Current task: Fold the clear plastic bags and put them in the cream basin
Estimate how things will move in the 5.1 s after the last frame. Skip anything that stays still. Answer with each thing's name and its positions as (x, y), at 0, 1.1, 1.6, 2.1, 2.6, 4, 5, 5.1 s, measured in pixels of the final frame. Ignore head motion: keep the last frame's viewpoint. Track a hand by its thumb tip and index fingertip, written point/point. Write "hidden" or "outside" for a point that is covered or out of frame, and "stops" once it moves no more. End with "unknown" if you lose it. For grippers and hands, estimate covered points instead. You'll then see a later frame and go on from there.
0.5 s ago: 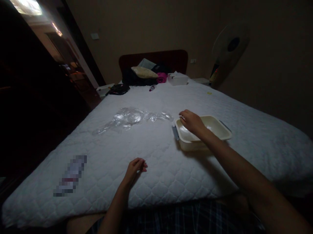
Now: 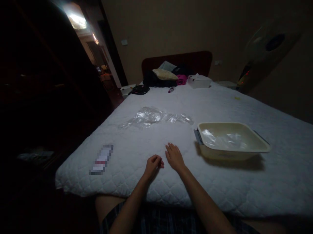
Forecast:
clear plastic bag: (181, 119) (181, 119) (180, 119) (166, 122) (155, 140) (177, 156) (179, 158) (179, 159)
clear plastic bag: hidden hidden hidden hidden (150, 138) (140, 137) stops
left hand: (161, 155)/(162, 159) (149, 146)/(148, 142) (149, 146)/(148, 142) (149, 146)/(148, 142) (150, 147)/(150, 144) (146, 141)/(143, 140) (151, 142)/(154, 137) (143, 139)/(144, 134)
right hand: (166, 151)/(165, 146) (178, 126)/(182, 121) (174, 120)/(183, 116) (166, 128)/(166, 127) (164, 146)/(163, 144) (179, 144)/(178, 145) stops

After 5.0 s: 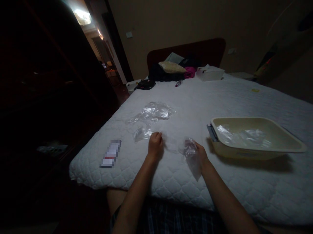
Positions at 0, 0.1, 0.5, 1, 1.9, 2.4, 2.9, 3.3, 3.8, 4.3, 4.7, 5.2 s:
clear plastic bag: (191, 156) (191, 157) (190, 158) (190, 158) (188, 158) (169, 148) (173, 151) (182, 158) (182, 152) (179, 146) (176, 147) (175, 150)
left hand: (160, 138)/(162, 133) (151, 136)/(153, 130) (144, 139)/(144, 135) (142, 139)/(142, 136) (185, 156)/(185, 155) (172, 149)/(170, 148) unknown
right hand: (190, 141)/(187, 143) (190, 141)/(188, 143) (189, 142)/(188, 142) (188, 142)/(187, 141) (181, 146)/(184, 142) (181, 146)/(180, 142) (184, 146)/(184, 146) (192, 141)/(189, 143) (184, 147)/(181, 142) (181, 150)/(180, 145) (183, 148)/(183, 148) (186, 147)/(186, 147)

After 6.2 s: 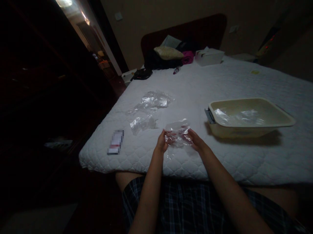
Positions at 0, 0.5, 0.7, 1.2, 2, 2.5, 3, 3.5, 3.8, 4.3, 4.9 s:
clear plastic bag: (178, 134) (179, 139) (180, 142) (180, 144) (179, 142) (181, 146) (179, 142) stops
left hand: (164, 129)/(171, 132) (170, 133)/(169, 128) (171, 135)/(168, 127) (170, 132)/(171, 132) (165, 129)/(167, 129) (167, 131)/(169, 131) (164, 130)/(164, 132) (164, 140)/(163, 138) (165, 141)/(167, 139) (165, 141)/(166, 143) (166, 140)/(168, 139)
right hand: (187, 130)/(182, 128) (185, 131)/(185, 131) (186, 132)/(185, 131) (185, 132)/(184, 132) (189, 130)/(185, 128) (187, 128)/(186, 129) (186, 125)/(187, 125) (188, 127)/(188, 125) (176, 140)/(178, 142) (174, 136)/(173, 137) (176, 135)/(175, 135)

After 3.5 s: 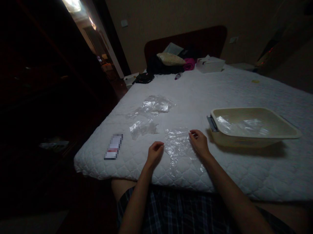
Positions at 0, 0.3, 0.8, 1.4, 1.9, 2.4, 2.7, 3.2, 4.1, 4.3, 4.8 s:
clear plastic bag: (180, 149) (179, 148) (179, 147) (179, 147) (180, 144) (181, 143) (181, 142) (180, 136) stops
left hand: (164, 146)/(163, 144) (165, 148)/(167, 145) (165, 148)/(166, 149) (166, 147)/(168, 145) (167, 148)/(169, 146) (168, 149)/(170, 143) (165, 150)/(168, 145) (167, 152)/(172, 149) (170, 152)/(173, 149) stops
right hand: (189, 133)/(189, 132) (176, 147)/(179, 149) (174, 143)/(173, 143) (177, 141)/(176, 141) (182, 154)/(178, 153) (175, 163)/(171, 164) (175, 160)/(172, 160) (176, 141)/(175, 141) (173, 141)/(172, 141) (180, 143)/(178, 140) (182, 149)/(180, 150)

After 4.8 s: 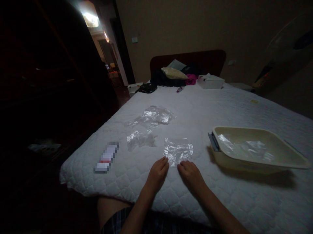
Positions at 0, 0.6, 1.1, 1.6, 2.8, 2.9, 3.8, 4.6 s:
right hand: (181, 167)/(178, 168) (182, 168)/(180, 162) (184, 170)/(181, 167) (187, 169)/(181, 162) (177, 161)/(180, 158) (177, 160)/(180, 159) (179, 158)/(178, 158) (203, 175)/(197, 171)

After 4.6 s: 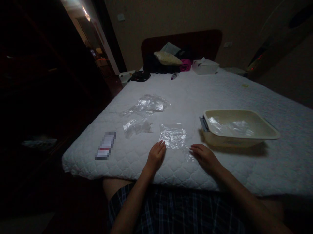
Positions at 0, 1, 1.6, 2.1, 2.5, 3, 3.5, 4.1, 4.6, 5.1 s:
clear plastic bag: (174, 138) (173, 137) (172, 136) (173, 136) (173, 136) (173, 136) (174, 142) (173, 149) stops
left hand: (164, 151)/(168, 146) (176, 157)/(180, 151) (176, 157)/(180, 151) (175, 156)/(180, 152) (176, 155)/(180, 152) (167, 152)/(170, 149) (168, 159)/(171, 157) (160, 160)/(163, 155) (160, 141)/(159, 142) (161, 143)/(160, 141)
right hand: (194, 153)/(190, 150) (184, 141)/(182, 140) (180, 138)/(178, 136) (185, 144)/(182, 141) (183, 150)/(180, 147) (184, 151)/(179, 149) (185, 158)/(180, 157) (191, 154)/(188, 152) (185, 139)/(184, 139) (183, 140)/(183, 138)

